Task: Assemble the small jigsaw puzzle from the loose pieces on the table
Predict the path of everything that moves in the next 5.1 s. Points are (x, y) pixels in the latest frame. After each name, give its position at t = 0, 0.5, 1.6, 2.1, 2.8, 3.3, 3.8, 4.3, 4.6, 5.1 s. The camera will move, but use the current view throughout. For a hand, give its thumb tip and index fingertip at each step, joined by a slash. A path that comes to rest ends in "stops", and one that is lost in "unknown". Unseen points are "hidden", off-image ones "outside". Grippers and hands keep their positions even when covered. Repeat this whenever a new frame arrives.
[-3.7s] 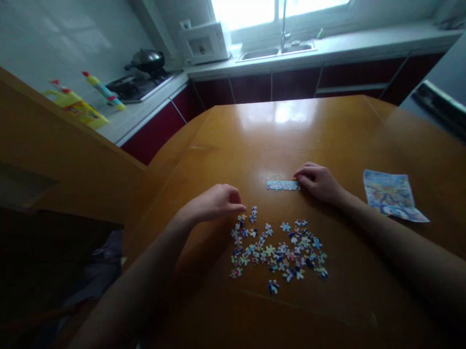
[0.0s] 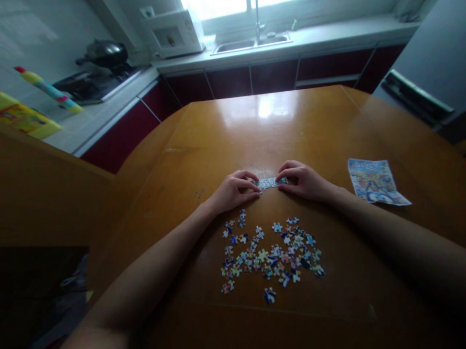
small blue and white jigsaw piece: (243, 256) (243, 256) (243, 256) (243, 256) (243, 256) (238, 255) (255, 219) (271, 184) (266, 187) (265, 188)
left hand: (259, 196)/(261, 192) (259, 196)/(261, 191) (260, 194)/(263, 191) (259, 195)/(262, 192) (256, 184)/(260, 180) (254, 183)/(259, 183) (252, 182)/(258, 181) (264, 191)/(261, 183) (267, 192)/(265, 188) (265, 194)/(264, 188)
right hand: (280, 187)/(277, 184) (280, 187)/(277, 185) (280, 187)/(277, 185) (280, 187)/(278, 185) (275, 183)/(272, 183) (241, 262)/(241, 260) (236, 254)/(231, 261) (269, 184)/(272, 183) (268, 187)/(269, 187) (270, 192)/(267, 195)

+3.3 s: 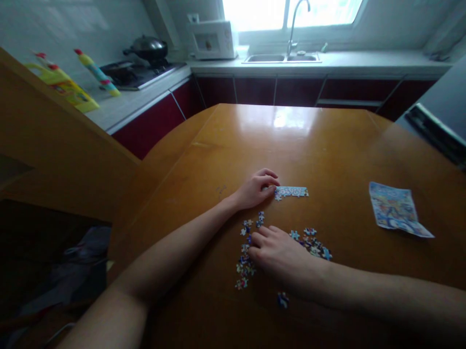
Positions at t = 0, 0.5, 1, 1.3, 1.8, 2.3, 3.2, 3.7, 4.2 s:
small blue and white jigsaw piece: (250, 254) (273, 221) (293, 191) (288, 192) (287, 194) stops
left hand: (276, 188)/(280, 189) (274, 186)/(279, 187) (286, 196)/(284, 188) (289, 198)/(288, 193) (287, 200)/(286, 194) (275, 197)/(280, 200) (275, 196)/(280, 200) (273, 194)/(282, 197) (273, 194)/(285, 198)
right hand: (255, 261)/(256, 258) (256, 251)/(251, 256) (293, 190)/(295, 191) (292, 193)/(292, 193) (294, 199)/(290, 201) (291, 196)/(287, 202) (292, 198)/(284, 197) (295, 194)/(286, 195) (295, 195)/(288, 198)

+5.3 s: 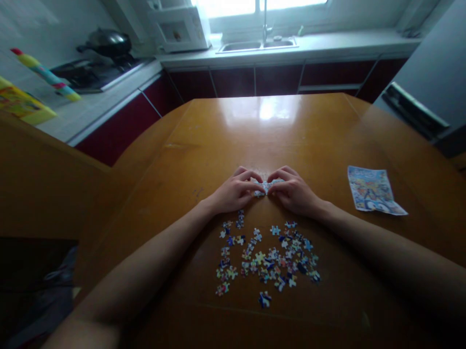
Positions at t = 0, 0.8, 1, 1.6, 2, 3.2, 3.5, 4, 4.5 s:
small light blue jigsaw piece: (275, 231) (275, 231) (275, 231) (272, 229) (279, 185) (270, 191) (277, 183) (270, 192) (270, 192)
left hand: (254, 192)/(266, 194) (255, 191)/(267, 193) (256, 192)/(267, 194) (258, 188)/(268, 181) (262, 188)/(263, 183) (268, 197)/(268, 189) (259, 188)/(265, 188) (260, 192)/(270, 194) (261, 193)/(269, 195)
right hand: (275, 192)/(269, 198) (282, 182)/(273, 185) (278, 207)/(272, 212) (276, 227)/(274, 232) (278, 185)/(277, 184) (275, 197)/(271, 198) (280, 185)/(277, 186) (276, 194)/(273, 198) (276, 195)/(272, 199)

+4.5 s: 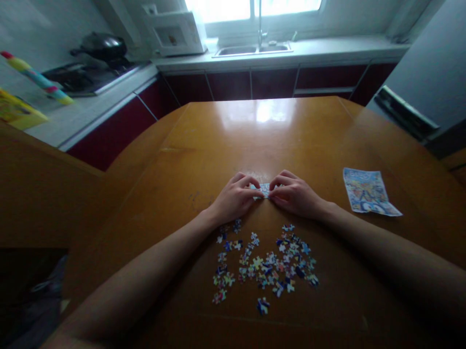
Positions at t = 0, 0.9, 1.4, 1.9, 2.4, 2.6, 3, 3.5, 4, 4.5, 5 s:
small whitish blue jigsaw piece: (254, 238) (254, 238) (254, 238) (254, 238) (255, 240) (257, 240) (259, 212) (266, 191) (265, 193) (280, 171) (273, 193)
left hand: (258, 196)/(266, 198) (255, 198)/(270, 198) (256, 199)/(270, 198) (250, 186)/(260, 187) (250, 187)/(260, 190) (250, 187)/(260, 190) (253, 188)/(260, 189) (263, 199)/(266, 192) (263, 200)/(265, 193) (258, 194)/(268, 191) (260, 201)/(272, 199)
right hand: (273, 198)/(269, 203) (277, 191)/(268, 197) (278, 191)/(269, 197) (280, 182)/(273, 182) (259, 238)/(250, 243) (259, 235)/(256, 239) (265, 211)/(262, 215) (268, 195)/(267, 193) (269, 198)/(267, 197) (286, 176)/(283, 176) (281, 195)/(278, 200)

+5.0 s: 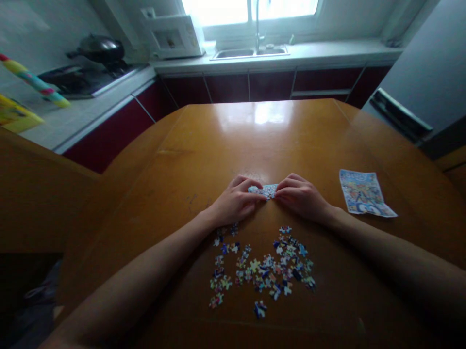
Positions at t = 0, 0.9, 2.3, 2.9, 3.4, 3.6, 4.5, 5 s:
left hand: (258, 203)/(270, 201) (260, 203)/(272, 198) (258, 195)/(267, 178) (254, 202)/(257, 178) (254, 199)/(256, 180) (254, 194)/(257, 179) (249, 182)/(254, 179) (249, 182)/(254, 180)
right hand: (279, 198)/(276, 202) (287, 185)/(279, 189) (285, 185)/(276, 183) (278, 195)/(272, 181) (277, 197)/(272, 184) (278, 194)/(274, 182) (283, 180)/(282, 177) (284, 180)/(282, 177)

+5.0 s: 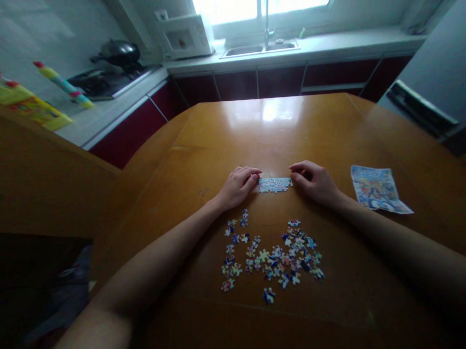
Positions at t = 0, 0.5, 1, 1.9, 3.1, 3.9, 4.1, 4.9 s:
left hand: (258, 176)/(262, 174) (258, 176)/(262, 174) (258, 176)/(262, 174) (261, 183)/(268, 178) (262, 184)/(271, 175) (266, 193)/(270, 178) stops
right hand: (293, 175)/(290, 171) (293, 175)/(290, 172) (294, 175)/(290, 174) (297, 176)/(290, 181) (303, 174)/(294, 178) (304, 172)/(297, 175) (303, 173)/(296, 175) (297, 240)/(298, 245)

